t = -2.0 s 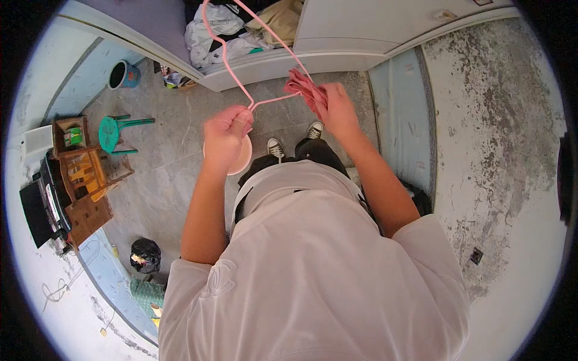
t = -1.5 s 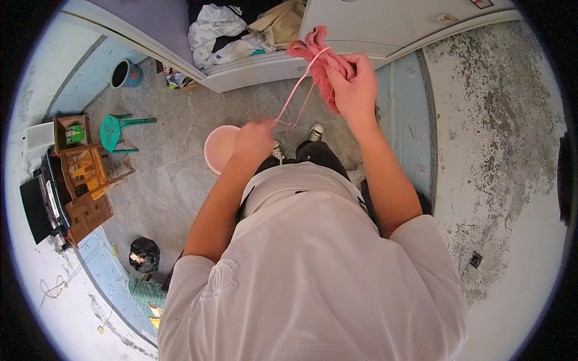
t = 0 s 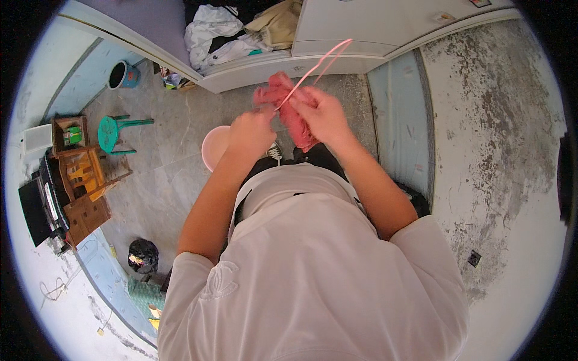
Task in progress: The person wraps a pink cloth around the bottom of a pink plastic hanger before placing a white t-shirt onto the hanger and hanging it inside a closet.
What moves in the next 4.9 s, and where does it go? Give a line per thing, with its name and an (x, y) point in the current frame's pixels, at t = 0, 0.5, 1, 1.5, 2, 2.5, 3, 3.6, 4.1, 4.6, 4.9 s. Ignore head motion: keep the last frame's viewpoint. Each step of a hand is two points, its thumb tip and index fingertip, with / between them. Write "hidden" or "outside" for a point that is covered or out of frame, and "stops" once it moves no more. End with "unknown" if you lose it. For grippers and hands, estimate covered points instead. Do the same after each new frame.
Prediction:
pink plastic hanger: (282, 104) (272, 104) (245, 111) (253, 80) (254, 84) (256, 87) (259, 81) (265, 81) (284, 72) (287, 87) (291, 103)
pink cloth: (290, 106) (307, 113) (326, 109) (295, 98) (278, 93) (275, 91) (278, 79) (336, 51) (315, 61) (291, 87) (348, 52)
left hand: (266, 122)/(270, 116) (260, 118)/(261, 119) (232, 130)/(233, 126) (250, 91)/(257, 96) (262, 96)/(267, 94) (276, 105)/(278, 98) (277, 94)/(284, 99) (269, 94)/(278, 102) (287, 89)/(283, 72) (245, 75)/(287, 74) (259, 90)/(281, 82)
right hand: (295, 101)/(298, 95) (312, 113)/(316, 105) (335, 101)/(335, 93) (308, 93)/(299, 84) (292, 125)/(285, 67) (281, 87)/(278, 71) (278, 81)/(277, 70) (340, 49)/(331, 41) (317, 61)/(308, 51) (289, 89)/(292, 71) (353, 46)/(345, 36)

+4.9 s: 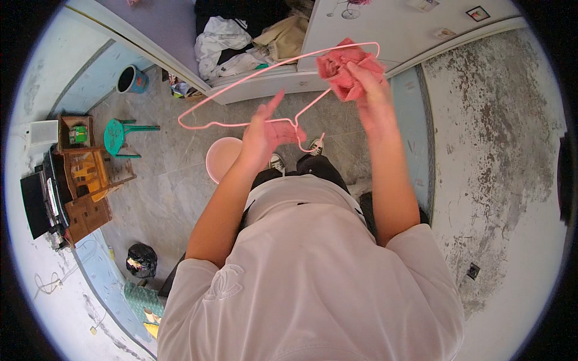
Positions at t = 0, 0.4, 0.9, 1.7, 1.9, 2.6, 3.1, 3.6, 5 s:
pink plastic hanger: (294, 117) (296, 110) (304, 108) (284, 117) (289, 106) (289, 114) (302, 112) (302, 95) (275, 97)
pink cloth: (349, 69) (311, 103) (324, 92) (350, 80) (303, 109) (322, 92) (365, 70) (307, 97) (353, 70)
left hand: (265, 104)/(286, 97) (267, 95)/(284, 84) (276, 91)/(287, 81) (256, 98)/(266, 88) (264, 91)/(277, 79) (254, 97)/(277, 87) (306, 132)/(315, 130) (304, 117)/(311, 119) (278, 112)/(285, 124)
right hand: (353, 64)/(347, 54) (311, 104)/(310, 90) (321, 99)/(319, 86) (353, 77)/(349, 66) (302, 111)/(300, 101) (323, 93)/(322, 80) (370, 67)/(367, 55) (305, 103)/(306, 93) (359, 66)/(356, 56)

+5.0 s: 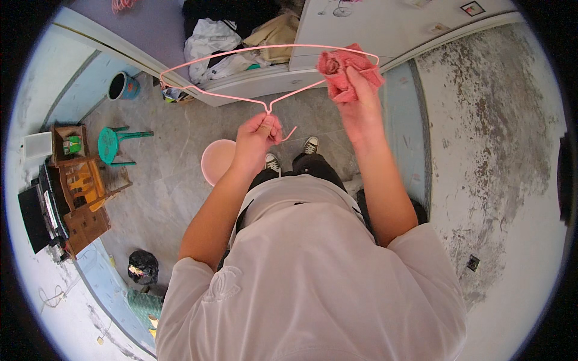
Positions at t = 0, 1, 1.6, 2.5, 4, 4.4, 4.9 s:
pink plastic hanger: (268, 102) (251, 119) (245, 127) (220, 107) (213, 102) (240, 108) (249, 124)
pink cloth: (348, 72) (348, 91) (332, 130) (327, 112) (325, 105) (308, 87) (342, 79)
left hand: (272, 117)/(279, 128) (253, 110)/(267, 111) (255, 132)/(259, 134) (231, 89)/(241, 110) (207, 82)/(225, 104) (235, 90)/(257, 107) (243, 103)/(265, 118)
right hand: (353, 67)/(350, 57) (350, 91)/(351, 78) (341, 144)/(333, 118) (327, 128)/(326, 97) (324, 115)/(327, 93) (316, 88)/(310, 69) (349, 74)/(346, 62)

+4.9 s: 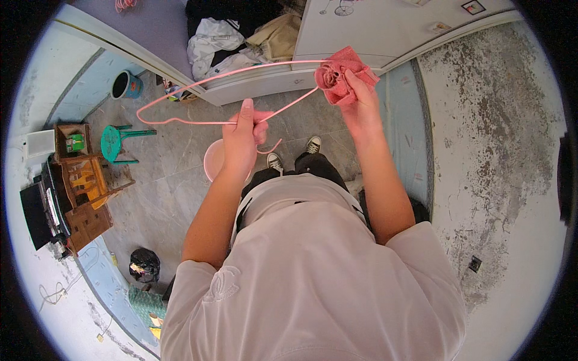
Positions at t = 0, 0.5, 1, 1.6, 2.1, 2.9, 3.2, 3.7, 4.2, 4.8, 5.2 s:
pink plastic hanger: (251, 121) (262, 115) (256, 105) (241, 108) (267, 116) (288, 128) (284, 130) (280, 122) (289, 125) (270, 123) (271, 128)
pink cloth: (344, 77) (320, 112) (347, 81) (353, 92) (335, 119) (317, 136) (319, 139) (317, 126) (308, 130) (326, 134) (331, 141)
left hand: (246, 100)/(267, 115) (275, 108)/(266, 116) (262, 115)/(236, 92) (243, 152)/(260, 142) (235, 153)/(256, 146) (253, 161)/(269, 161) (247, 162)/(259, 163) (250, 167)/(264, 166) (256, 168)/(268, 169) (245, 169)/(257, 169) (242, 169)/(255, 169)
right hand: (351, 72)/(348, 60) (327, 125)/(323, 96) (344, 86)/(352, 65) (351, 95)/(354, 79) (340, 128)/(336, 106) (318, 148)/(313, 123) (329, 148)/(318, 122) (318, 140)/(315, 112) (309, 142)/(300, 115) (322, 144)/(312, 119) (332, 153)/(323, 125)

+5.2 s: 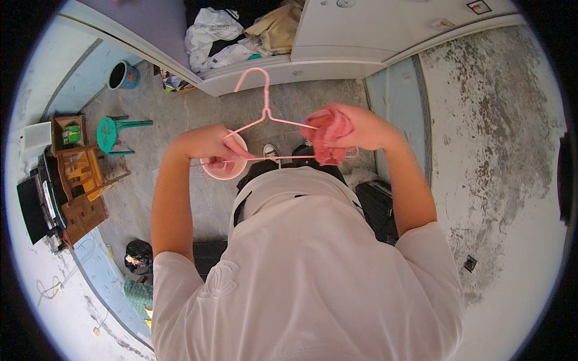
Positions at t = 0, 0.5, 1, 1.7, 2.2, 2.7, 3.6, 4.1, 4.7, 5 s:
pink plastic hanger: (266, 119) (247, 101) (253, 92) (276, 85) (283, 119) (246, 97) (285, 92) (283, 87) (283, 98) (292, 110)
pink cloth: (328, 134) (355, 93) (327, 90) (328, 87) (322, 89) (326, 93) (335, 70) (325, 75) (316, 78) (339, 57)
left hand: (236, 160)/(250, 160) (238, 154)/(250, 147) (266, 147)/(276, 139) (248, 113)/(225, 75) (278, 126)/(280, 123) (250, 99)/(255, 101) (281, 107)/(290, 105) (279, 108)/(286, 107) (283, 108)/(292, 103) (282, 116)/(293, 113)
right hand: (329, 145)/(320, 117) (356, 95)/(359, 87) (336, 84)/(333, 73) (322, 96)/(327, 68) (319, 102)/(323, 74) (328, 107)/(327, 79) (338, 72)/(333, 56) (331, 68)/(325, 57) (325, 67)/(316, 62) (350, 49)/(343, 47)

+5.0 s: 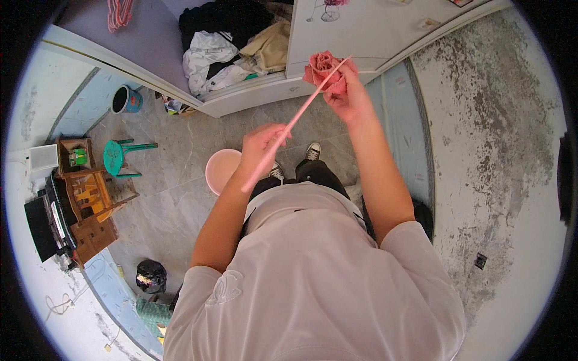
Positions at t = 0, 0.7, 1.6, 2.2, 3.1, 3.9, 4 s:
pink plastic hanger: (288, 128) (289, 129) (286, 106) (293, 126) (289, 129) (284, 128) (287, 124)
pink cloth: (329, 72) (317, 85) (302, 107) (327, 89) (344, 80) (311, 91) (316, 89)
left hand: (279, 135)/(289, 131) (291, 138)/(296, 140) (295, 123)/(301, 124) (296, 131)/(300, 136) (290, 139)/(295, 147) (284, 139)/(279, 142) (285, 139)/(280, 139)
right hand: (338, 63)/(332, 61) (319, 80)/(314, 78) (306, 96)/(303, 92) (324, 83)/(320, 83) (341, 76)/(344, 67) (307, 97)/(319, 72) (311, 92)/(325, 70)

